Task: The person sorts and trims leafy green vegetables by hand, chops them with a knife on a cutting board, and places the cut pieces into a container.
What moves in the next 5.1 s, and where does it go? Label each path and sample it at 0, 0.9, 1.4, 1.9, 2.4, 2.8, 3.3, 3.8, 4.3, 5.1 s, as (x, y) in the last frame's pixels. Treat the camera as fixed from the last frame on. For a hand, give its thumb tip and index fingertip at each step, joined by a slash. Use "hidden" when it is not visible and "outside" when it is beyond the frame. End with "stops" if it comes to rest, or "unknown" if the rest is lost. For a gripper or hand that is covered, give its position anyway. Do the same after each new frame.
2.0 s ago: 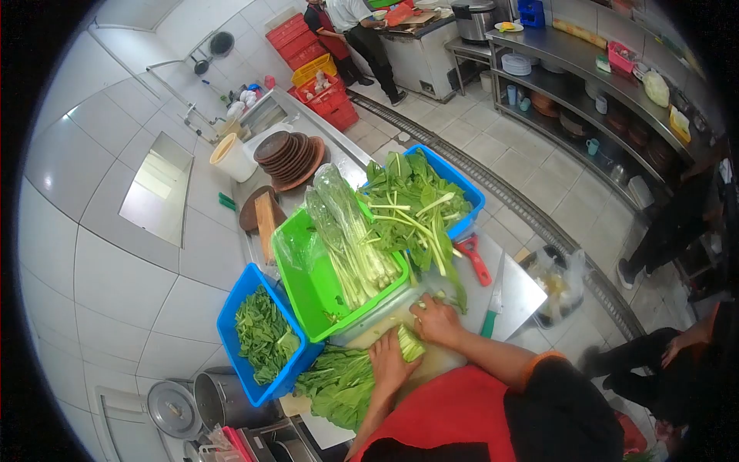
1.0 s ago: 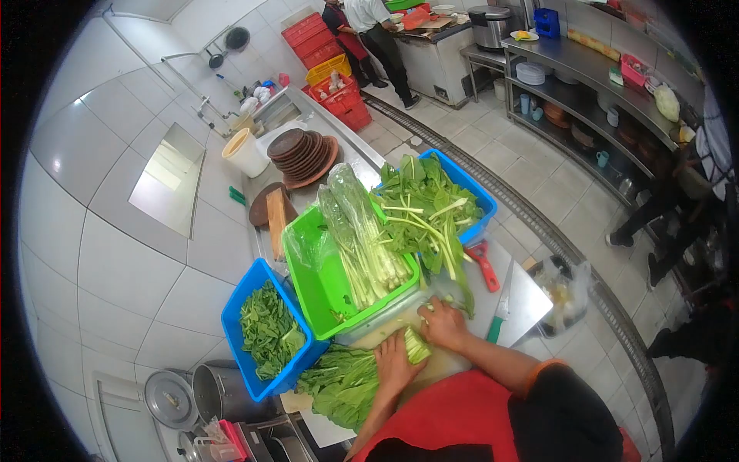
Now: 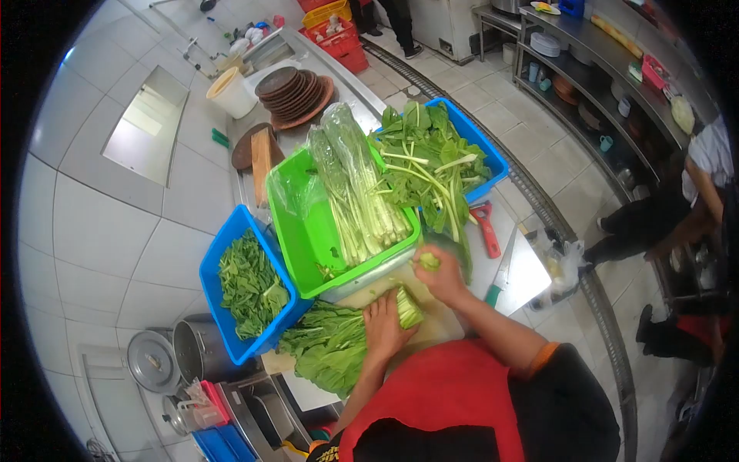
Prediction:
handful of trimmed stem ends: (428, 261) (474, 161) stops
right hand: (415, 263)/(416, 255) (428, 253)/(424, 245) (420, 274)/(419, 255) (428, 261)/(433, 262) (422, 268)/(429, 271) (441, 151)/(439, 160) (412, 246)/(405, 241) (417, 287)/(408, 283) (432, 194)/(430, 186) (328, 266)/(316, 249)

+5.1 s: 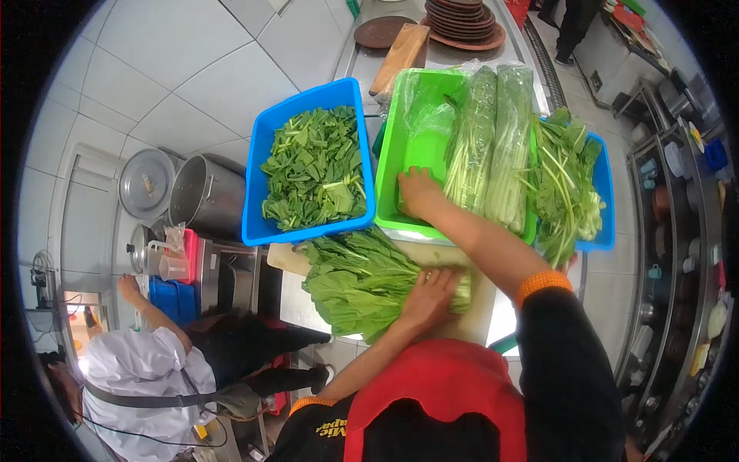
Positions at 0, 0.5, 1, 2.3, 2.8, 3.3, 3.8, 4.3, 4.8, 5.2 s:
green-handled kitchen knife: (514, 338) (514, 338) (514, 338) (514, 338) (514, 338) (514, 338) (514, 338) (543, 319) (546, 326) (469, 336)
small green leaf scraps: (406, 206) (413, 169) (634, 144) hidden hidden hidden hidden hidden hidden hidden
left hand: (453, 311)/(459, 266) (453, 312)/(458, 267) (456, 309)/(462, 264) (454, 310)/(458, 264) (455, 309)/(459, 264) (456, 312)/(461, 264) (461, 232)/(461, 192) (452, 326)/(460, 265) (443, 316)/(451, 258) (444, 313)/(446, 262)
right hand: (410, 201)/(407, 176) (407, 172)/(408, 165) (626, 137)/(634, 130) (419, 192)/(411, 183) (426, 215)/(425, 216) (603, 111)/(604, 103) (582, 237)/(583, 231) (510, 328)/(529, 317) (518, 351)/(538, 338) (466, 359)/(477, 348)

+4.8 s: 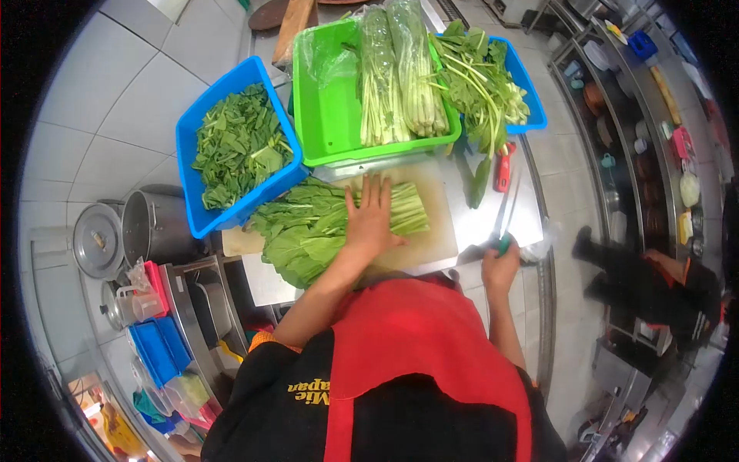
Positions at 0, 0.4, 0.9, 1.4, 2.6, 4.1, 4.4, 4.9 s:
green-handled kitchen knife: (509, 214) (438, 238) (416, 238) (415, 236) (408, 223) (394, 250) (399, 251) (400, 243)
bunch of leafy greens: (333, 225) (333, 226) (332, 228) (333, 227) (332, 229) (326, 223) (327, 227) (338, 243)
left hand: (403, 235)/(388, 175) (404, 232)/(386, 182) (401, 232)/(386, 185) (400, 231)/(385, 185) (396, 226)/(384, 184) (380, 239)/(363, 192) stops
right hand: (493, 249)/(508, 231) (442, 266)/(449, 253) (416, 274)/(428, 276) (417, 272)/(429, 275) (411, 248)/(422, 247) (399, 281)/(411, 284) (401, 283)/(414, 287) (395, 275)/(409, 278)

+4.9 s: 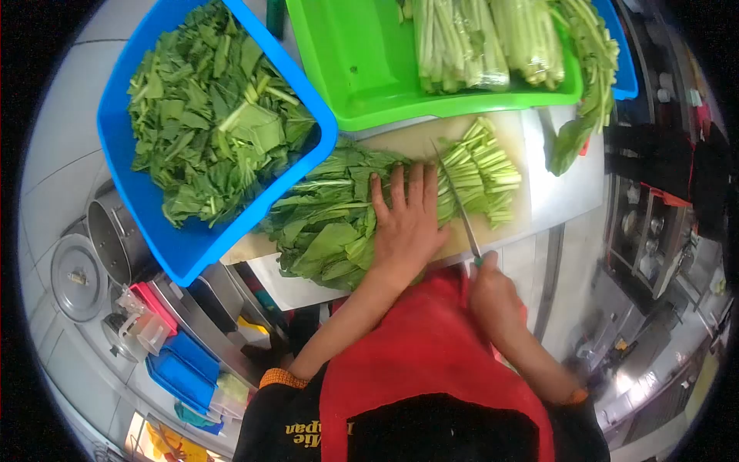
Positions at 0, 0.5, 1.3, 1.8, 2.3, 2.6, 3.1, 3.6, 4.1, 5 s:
green-handled kitchen knife: (463, 214) (447, 180) (471, 279) (532, 169) (544, 166) stops
bunch of leafy greens: (372, 210) (371, 208) (372, 195) (382, 191) (375, 188) (375, 188) (375, 188) (375, 188) (375, 188) (369, 195)
pale cut stem piece: hidden hidden hidden hidden (502, 187) (534, 181) (532, 196) (420, 214) (245, 101) (245, 101)
thin green stalk scrap: hidden hidden hidden (453, 131) (596, 124) (608, 17) hidden hidden hidden hidden
left hand: (446, 220)/(428, 163) (445, 215)/(428, 161) (458, 223)/(437, 155) (459, 138)/(454, 125) (594, 124)/(600, 115) (610, 18)/(603, 4) (553, 138)/(537, 131) (454, 230)/(455, 229) (284, 224)/(232, 193) (433, 251)/(405, 175)
right hand: (469, 267)/(485, 268) (451, 226)/(467, 226) (487, 316)/(495, 309) (550, 221)/(562, 199) (543, 195)/(550, 189) (567, 202)/(579, 199) (561, 218)/(567, 215) (512, 257)/(523, 246) (498, 249)/(512, 228) (474, 214)/(451, 151)

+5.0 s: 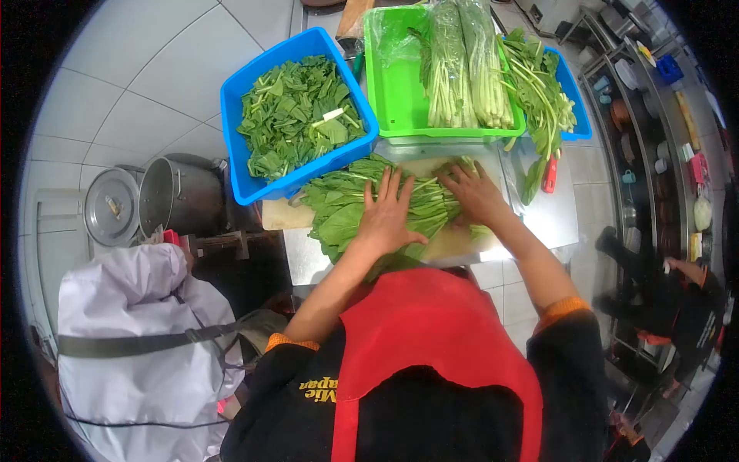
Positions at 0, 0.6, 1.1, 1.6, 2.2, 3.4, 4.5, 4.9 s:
green-handled kitchen knife: (514, 193) (511, 208) (468, 214) (447, 213) (428, 238) (426, 220) (429, 214) (405, 237)
left hand: (423, 236)/(410, 172) (415, 238)/(411, 172) (422, 209)/(417, 158) (411, 246)/(416, 180) (410, 235)/(409, 175) (410, 222)/(404, 175) (401, 245)/(389, 177) (396, 237)/(390, 179)
right hand: (458, 222)/(441, 171) (518, 239)/(525, 231) (442, 237)/(451, 237) (425, 231)/(429, 231) (428, 270)/(440, 278) (430, 254)/(439, 251) (417, 232)/(414, 231) (407, 267)/(418, 272)

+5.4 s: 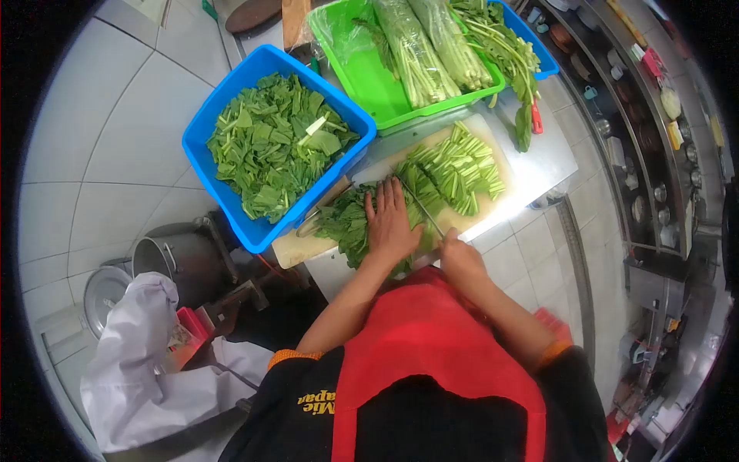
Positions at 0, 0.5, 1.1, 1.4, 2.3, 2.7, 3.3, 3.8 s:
green-handled kitchen knife: (425, 213) (428, 218) (464, 246) (432, 215) (445, 247) (458, 229) (417, 232) (410, 229)
left hand: (420, 221)/(391, 176) (414, 217)/(386, 172) (408, 212)/(385, 175) (419, 235)/(391, 177) (420, 233)/(394, 181) (415, 240)/(379, 170) (408, 241)/(376, 188) (406, 237)/(375, 193)
right hand: (441, 243)/(452, 242) (440, 242)/(447, 232) (469, 274)/(477, 272) (443, 242)/(452, 239) (462, 278)/(472, 277) (458, 259)/(464, 257) (434, 263)/(445, 261) (424, 258)/(436, 259)

